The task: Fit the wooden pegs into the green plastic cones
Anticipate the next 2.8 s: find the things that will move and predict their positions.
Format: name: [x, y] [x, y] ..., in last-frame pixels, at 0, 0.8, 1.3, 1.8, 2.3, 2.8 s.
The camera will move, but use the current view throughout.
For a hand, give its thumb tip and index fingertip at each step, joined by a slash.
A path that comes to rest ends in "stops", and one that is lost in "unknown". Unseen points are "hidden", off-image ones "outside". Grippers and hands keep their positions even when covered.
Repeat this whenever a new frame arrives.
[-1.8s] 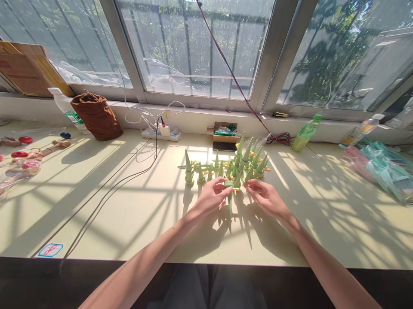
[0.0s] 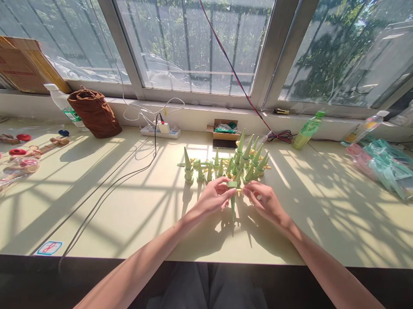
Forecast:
right hand: [245, 190]/[242, 194] [243, 190]/[242, 194] [244, 190]/[244, 198] [244, 190]/[246, 202] [244, 191]/[248, 205] [243, 193]/[243, 197]

